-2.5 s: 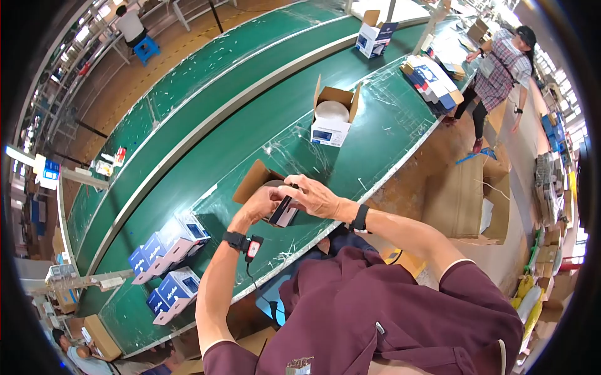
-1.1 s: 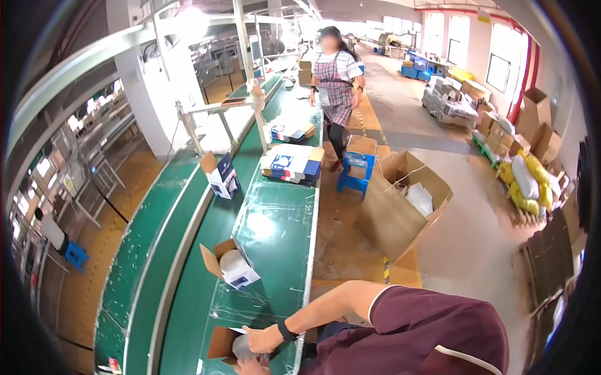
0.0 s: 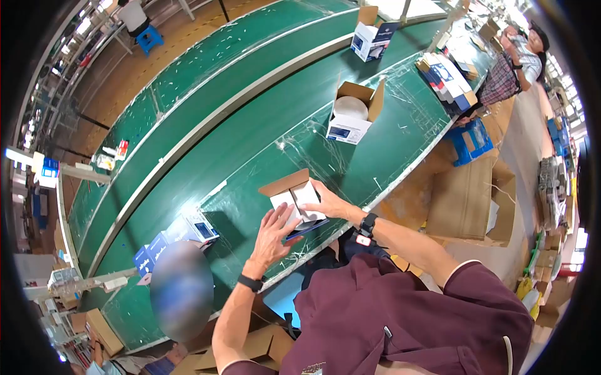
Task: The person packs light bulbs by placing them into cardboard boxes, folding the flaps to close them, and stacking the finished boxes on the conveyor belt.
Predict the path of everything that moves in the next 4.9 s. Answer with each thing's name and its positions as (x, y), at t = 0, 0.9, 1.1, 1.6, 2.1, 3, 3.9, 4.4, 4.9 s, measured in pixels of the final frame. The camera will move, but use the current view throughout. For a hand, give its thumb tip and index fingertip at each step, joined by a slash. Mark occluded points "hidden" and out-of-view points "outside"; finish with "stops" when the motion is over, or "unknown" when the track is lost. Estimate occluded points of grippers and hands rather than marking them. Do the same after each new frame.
blue and white light bulb box: (297, 206) (298, 210) (297, 208) (294, 212) (293, 206) (242, 263) (200, 283) (187, 297) (194, 294)
blue and white light bulb box: (194, 231) (194, 231) (194, 231) (194, 231) (194, 231) (194, 231) (182, 243) (172, 258) (176, 256)
blue and white light bulb box: (162, 248) (162, 248) (162, 248) (162, 248) (162, 248) (162, 248) (156, 257) (150, 272) (153, 268)
blue and white light bulb box: (145, 262) (145, 262) (145, 262) (145, 262) (145, 262) (145, 262) (138, 270) (133, 282) (137, 277)
blue and white light bulb box: (187, 288) (187, 288) (187, 288) (187, 288) (187, 288) (187, 288) (187, 288) (166, 306) (165, 302)
blue and white light bulb box: (165, 306) (165, 306) (165, 306) (165, 306) (165, 306) (165, 306) (165, 306) (148, 311) (149, 307)
left hand: (300, 239)/(301, 219) (309, 239)/(304, 216) (310, 240)/(304, 216) (292, 240)/(293, 222) (291, 216)/(274, 204) (256, 243)/(226, 246) (214, 268)/(188, 276) (198, 290)/(175, 291) (262, 220)/(233, 212)
right hand: (302, 207)/(305, 177) (309, 229)/(293, 209) (308, 226)/(292, 208) (322, 228)/(311, 219) (306, 209)/(307, 182) (281, 242)/(277, 245) (174, 236)/(181, 220) (177, 251)/(176, 240) (365, 130)/(359, 110)

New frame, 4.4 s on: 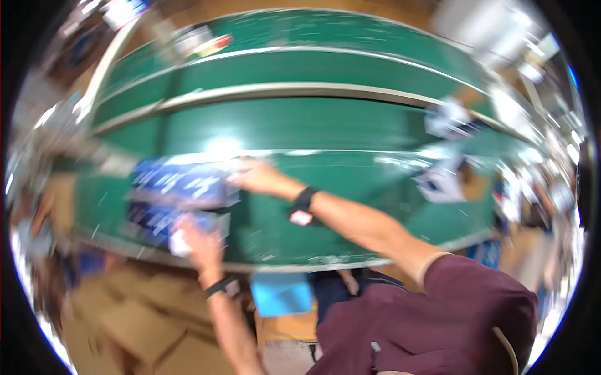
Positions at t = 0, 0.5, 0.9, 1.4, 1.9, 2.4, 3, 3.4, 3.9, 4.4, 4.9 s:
blue and white light bulb box: (445, 180) (450, 183) (432, 199) (418, 218) (419, 219) (420, 220) (412, 213) (416, 216) (411, 232) (406, 232) (411, 227)
left hand: (214, 233)/(188, 218) (355, 219)/(336, 193) (447, 221)/(462, 204) (450, 223)/(439, 230) (441, 232)/(436, 233) (442, 229)/(437, 225) (419, 244)/(426, 227) (419, 247)/(418, 240) (416, 257)/(417, 252) (409, 254)/(425, 237) (413, 251)/(416, 229)
right hand: (232, 185)/(234, 172) (460, 202)/(467, 186) (460, 221)/(454, 213) (448, 237)/(458, 224) (443, 241)/(469, 219) (446, 236)/(459, 227) (428, 244)/(434, 227) (437, 246)/(441, 250) (446, 235)/(449, 219) (462, 219)/(451, 206) (431, 247)/(427, 235)

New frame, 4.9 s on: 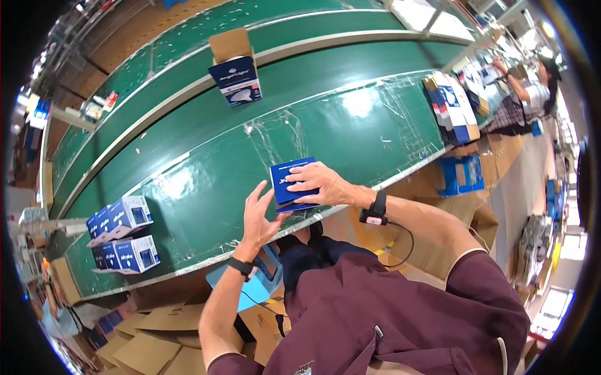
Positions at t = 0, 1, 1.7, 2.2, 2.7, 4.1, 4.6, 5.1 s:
blue and white light bulb box: (295, 185) (290, 189) (202, 201) (159, 187) hidden (159, 187) stops
blue and white light bulb box: (236, 77) (236, 77) (236, 77) (176, 92) (270, 193) (289, 176) (286, 176) (283, 171)
left hand: (287, 212)/(275, 188) (283, 186)/(259, 175) (221, 186)/(192, 176) (167, 177)/(148, 179) (217, 183)/(216, 156) (288, 175)/(290, 185) (300, 177)/(299, 180) (291, 177)/(292, 176)
right hand: (300, 202)/(289, 190) (304, 186)/(308, 166) (237, 180)/(237, 171) (200, 99)/(200, 99) (268, 154)/(266, 146) (291, 187)/(298, 179) (304, 189)/(297, 168) (299, 185)/(290, 161)

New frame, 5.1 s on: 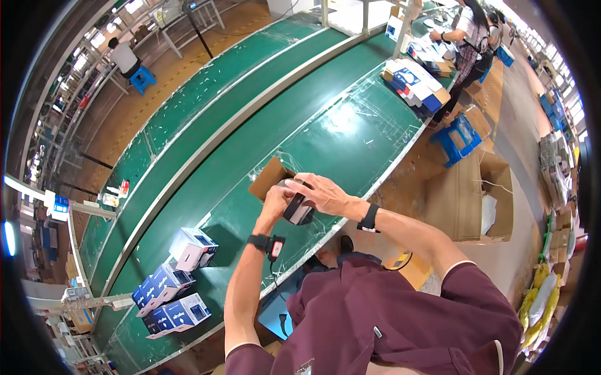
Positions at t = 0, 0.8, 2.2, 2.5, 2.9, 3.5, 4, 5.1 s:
left hand: (297, 199)/(299, 198) (297, 215)/(291, 204) (303, 222)/(299, 199) (301, 221)/(296, 197) (301, 218)/(288, 193) (301, 230)/(289, 211) (288, 210)/(272, 210) (253, 225)/(243, 226)
right hand: (304, 201)/(288, 183) (308, 218)/(297, 198) (300, 194)/(301, 177) (286, 187)/(281, 184) (290, 195)/(280, 189) (306, 215)/(296, 216) (297, 203)/(295, 170) (289, 200)/(287, 188)

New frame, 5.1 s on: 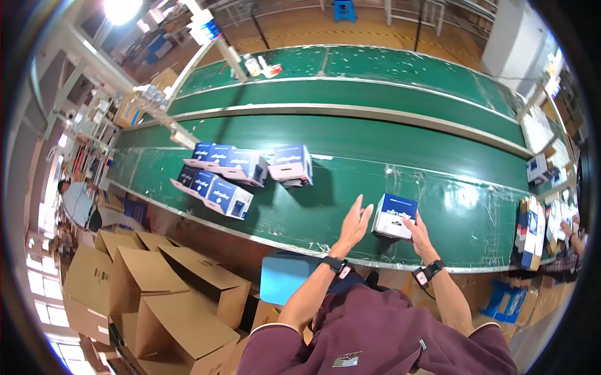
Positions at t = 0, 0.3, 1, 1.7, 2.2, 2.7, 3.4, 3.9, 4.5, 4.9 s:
blue and white light bulb box: (229, 199) (229, 199) (229, 199) (229, 199) (229, 199) (229, 199) (229, 199) (229, 199) (229, 199) (213, 201)
blue and white light bulb box: (291, 165) (291, 165) (298, 178) (315, 192) (312, 183) (312, 191) stops
blue and white light bulb box: (395, 217) (358, 180) (326, 184) (348, 197) (358, 196) (347, 190) stops
blue and white light bulb box: (245, 167) (245, 167) (245, 167) (245, 167) (245, 167) (245, 167) (237, 177) (206, 170) stops
blue and white light bulb box: (219, 158) (219, 158) (219, 158) (219, 158) (219, 158) (219, 158) (214, 169) (185, 163) stops
blue and white light bulb box: (200, 154) (200, 154) (200, 154) (200, 154) (200, 154) (200, 154) (196, 164) (172, 159) stops
left hand: (368, 205)/(355, 196) (279, 200)/(273, 196) (263, 174)/(282, 171) (281, 193)/(287, 200) (271, 212)/(275, 209) (179, 170)/(184, 171) (190, 162)/(189, 162) (172, 208)/(173, 218) (166, 195)/(171, 203) (226, 211)/(215, 198)
right hand: (404, 217)/(408, 206) (364, 179)/(371, 168) (329, 185)/(337, 179) (356, 203)/(361, 199) (372, 204)/(378, 198) (317, 142)/(320, 136) (238, 166)/(250, 171) (209, 164)/(219, 172) (225, 177)/(231, 176) (288, 155)/(288, 143)

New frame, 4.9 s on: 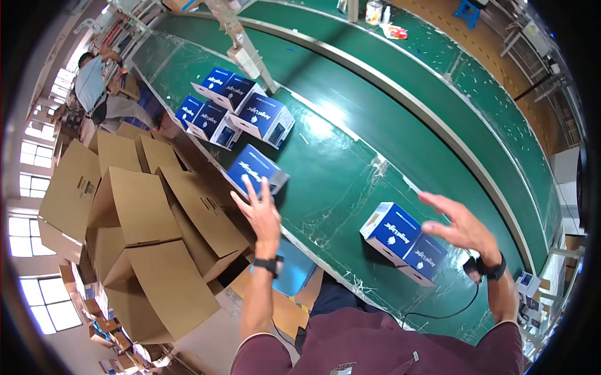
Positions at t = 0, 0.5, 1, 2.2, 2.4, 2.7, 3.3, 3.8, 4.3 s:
blue and white light bulb box: (257, 173) (229, 149) stops
blue and white light bulb box: (391, 232) (381, 215) (312, 144) hidden hidden hidden hidden hidden hidden
blue and white light bulb box: (424, 259) (413, 242) (381, 187) hidden hidden hidden hidden hidden hidden
blue and white light bulb box: (528, 284) (528, 284) (528, 284) (530, 287) (530, 288) (514, 309) (476, 341) (457, 323) (453, 318)
left hand: (271, 198)/(264, 177) (276, 170)/(248, 156) (291, 151)/(287, 146) unknown
right hand: (423, 230)/(422, 194) (389, 254)/(406, 215) (352, 173)/(365, 142) unknown

